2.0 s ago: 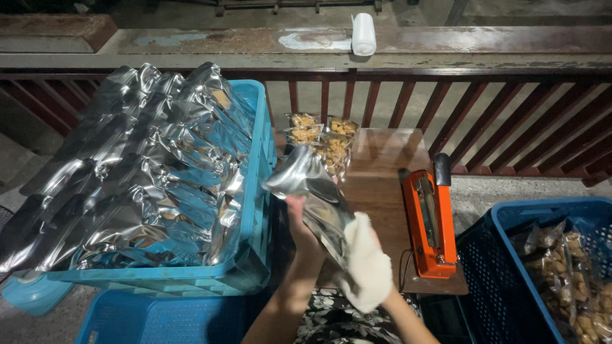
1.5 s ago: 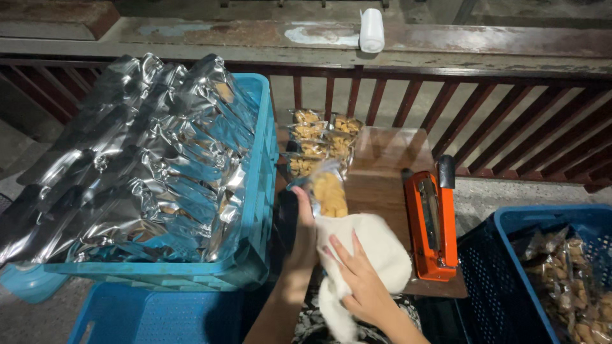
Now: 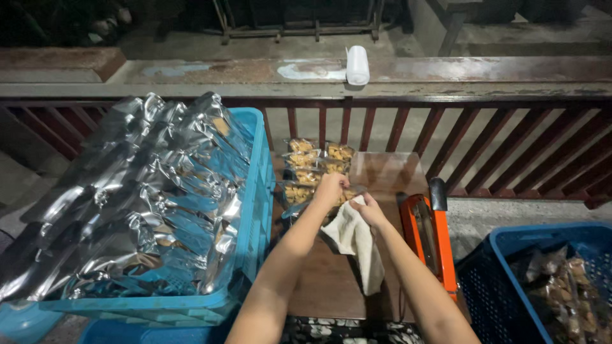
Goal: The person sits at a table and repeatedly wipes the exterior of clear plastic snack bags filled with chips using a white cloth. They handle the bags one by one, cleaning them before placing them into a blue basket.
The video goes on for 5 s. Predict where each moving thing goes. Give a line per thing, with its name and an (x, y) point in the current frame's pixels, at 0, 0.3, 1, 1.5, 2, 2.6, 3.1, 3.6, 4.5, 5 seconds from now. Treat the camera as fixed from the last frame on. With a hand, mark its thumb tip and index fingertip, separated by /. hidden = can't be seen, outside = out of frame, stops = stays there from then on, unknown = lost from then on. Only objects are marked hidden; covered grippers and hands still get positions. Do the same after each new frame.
white cloth: (357, 241) (353, 236) (337, 225) (290, 226) (277, 246) (253, 267) (263, 270) (361, 261) (360, 295) (350, 334)
foil-backed snack bag: (344, 196) (338, 189) hidden hidden (315, 204) stops
foil-backed snack bag: hidden hidden hidden hidden hidden (187, 193) (205, 193) (306, 252) outside outside
left hand: (341, 184)/(349, 183) (332, 179)/(334, 175) (352, 196)/(340, 193) (259, 178)/(257, 172) (158, 172)/(125, 161) (180, 161)/(157, 157) (211, 147)/(213, 152) (341, 274)/(325, 261) (316, 282)/(321, 275) (316, 290)/(323, 295)
right hand: (349, 199)/(350, 193) (336, 199)/(352, 173) (350, 190)/(349, 184) (324, 207)/(307, 197) (270, 210)/(249, 206) (226, 255)/(219, 243) (242, 240)/(231, 233) (344, 241)/(339, 239) (345, 318)/(345, 288) (331, 317)/(317, 277)

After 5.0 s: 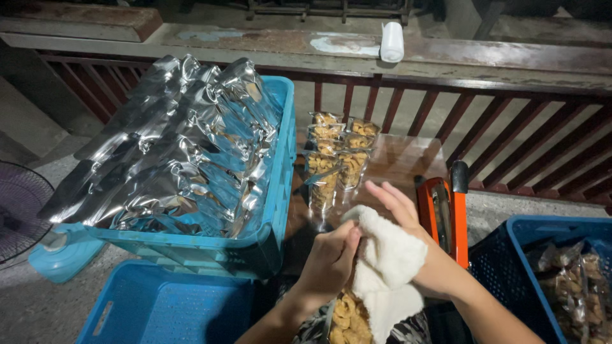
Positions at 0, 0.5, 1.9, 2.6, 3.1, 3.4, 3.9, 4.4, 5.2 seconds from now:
white cloth: (387, 266) (393, 248) (371, 239) (373, 227) (354, 219) (363, 215) (380, 214) (342, 235) (368, 207)
foil-backed snack bag: (346, 311) (349, 285) (327, 239) (365, 195) (337, 178) (341, 196) (352, 207) (305, 179) (341, 176)
left hand: (356, 228)/(360, 236) (355, 210)/(365, 213) (338, 182)/(340, 180) (349, 184)/(338, 164) (335, 206)/(352, 195) (341, 212)/(344, 187) (370, 222)/(350, 193) (300, 192)/(307, 190) (319, 192)/(337, 181)
right hand: (369, 252)/(359, 216) (382, 241)/(382, 215) (380, 218)/(377, 201) (362, 233)/(361, 217) (340, 229)/(332, 200) (361, 179)/(353, 162) (362, 171)/(350, 169) (337, 237)/(356, 197) (339, 227)/(345, 189)

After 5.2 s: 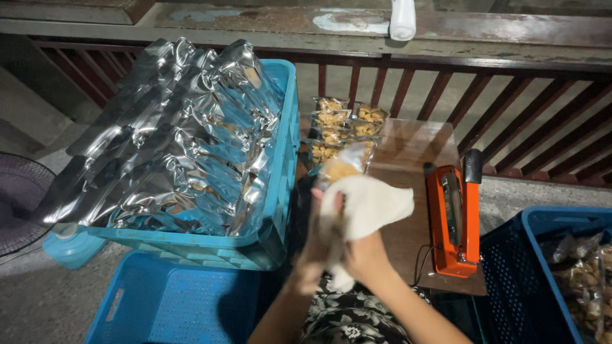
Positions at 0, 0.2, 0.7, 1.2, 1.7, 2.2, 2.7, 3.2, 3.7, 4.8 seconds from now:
white cloth: (368, 208) (357, 200) (364, 254) (386, 246) (369, 233) (376, 228) (361, 248) (339, 216) (386, 243) (397, 205)
foil-backed snack bag: (339, 174) (332, 194) (355, 205) (378, 188) (359, 171) (354, 169) stops
foil-backed snack bag: (243, 72) (243, 72) (243, 72) (243, 72) (243, 72) (243, 72) (243, 72) (243, 72) (223, 72) (345, 193)
left hand: (316, 193)/(336, 179) (329, 201)/(334, 179) (346, 185)/(350, 178) (370, 179)/(366, 175) (363, 196)/(358, 191) (371, 208)/(368, 192) (366, 196)/(364, 196) (235, 137)/(228, 136) (221, 77)/(216, 74) (402, 223)/(392, 220)
right hand: (338, 230)/(343, 190) (339, 201)/(357, 166) (366, 255)/(378, 235) (368, 196)/(374, 188) (346, 184)/(373, 157) (385, 196)/(382, 193) (369, 237)/(359, 234) (350, 206)/(340, 199) (364, 226)/(360, 218) (367, 253)/(390, 219)

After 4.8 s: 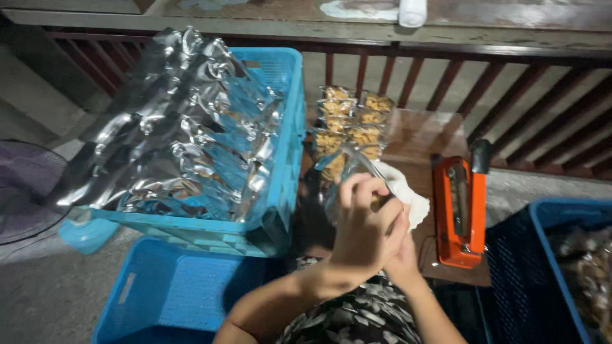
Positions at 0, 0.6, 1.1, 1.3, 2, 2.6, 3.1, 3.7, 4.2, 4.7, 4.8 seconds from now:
white cloth: (404, 196) (410, 241) (425, 231) (430, 225) (394, 226) (408, 246) (403, 252) (461, 243) (403, 261) (398, 236) (394, 230)
foil-backed snack bag: (352, 182) (362, 263) (356, 272) (356, 272) (363, 303) (365, 297) (363, 309) (372, 286) (357, 293) (367, 281) (362, 273)
left hand: (408, 213)/(398, 210) (374, 214)/(355, 186) (353, 203)/(353, 200) (363, 216)/(357, 199) (372, 220)/(386, 216) (377, 232)/(388, 219) (372, 244)/(378, 247) (362, 234)/(374, 225) (369, 218)/(375, 214) (384, 207)/(386, 203) (374, 200)/(375, 200)
right hand: (372, 242)/(396, 209) (404, 229)/(402, 215) (458, 222)/(440, 205) (452, 245)/(426, 223) (395, 235)/(383, 220) (419, 250)/(415, 232) (409, 258)/(410, 234) (425, 246)/(420, 216) (396, 233)/(400, 216) (399, 226)/(400, 210) (398, 217)/(404, 209)

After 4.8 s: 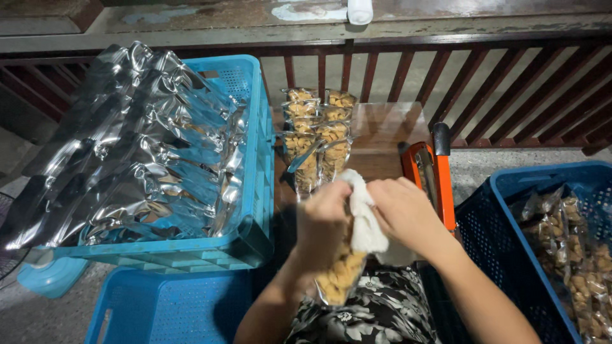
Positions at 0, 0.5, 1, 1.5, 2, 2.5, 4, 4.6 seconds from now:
white cloth: (365, 220) (369, 212) (367, 196) (352, 179) (365, 189) (370, 238) (381, 247) (361, 226)
foil-backed snack bag: (340, 266) (349, 193) (340, 167) (321, 172) (333, 182) (328, 180) (353, 208) (336, 168)
left hand: (342, 193)/(343, 193) (314, 139)/(312, 134) (326, 174)/(362, 175) (340, 189)/(325, 163) (338, 192)/(336, 173) (286, 172)/(314, 164) (351, 196)/(352, 183) (340, 178)/(323, 162)
right hand: (368, 207)/(372, 198) (358, 226)/(362, 196) (345, 225)/(341, 196) (338, 192)/(350, 157) (347, 198)/(364, 160) (379, 232)/(381, 198) (372, 227)/(393, 199) (342, 183)/(352, 166)

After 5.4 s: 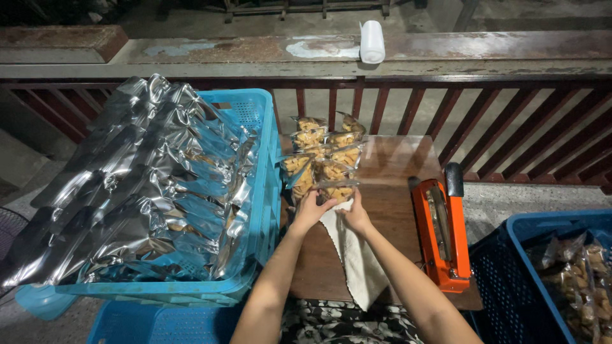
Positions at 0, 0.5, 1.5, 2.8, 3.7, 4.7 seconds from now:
white cloth: (356, 256) (361, 261) (313, 264) (419, 303) (418, 300) (407, 299)
foil-backed snack bag: (337, 192) (333, 207) stops
foil-backed snack bag: (124, 241) (124, 241) hidden (366, 313) (370, 332) (369, 331)
left hand: (336, 201)/(321, 189) (348, 222)/(349, 218) (129, 231)/(80, 231) (354, 248)/(352, 243) (378, 273)/(379, 257) (380, 249)/(393, 238)
right hand: (332, 207)/(354, 179) (357, 226)/(356, 222) (302, 234)/(282, 226) (417, 258)/(398, 244) (411, 283)/(407, 259) (407, 278)/(394, 259)

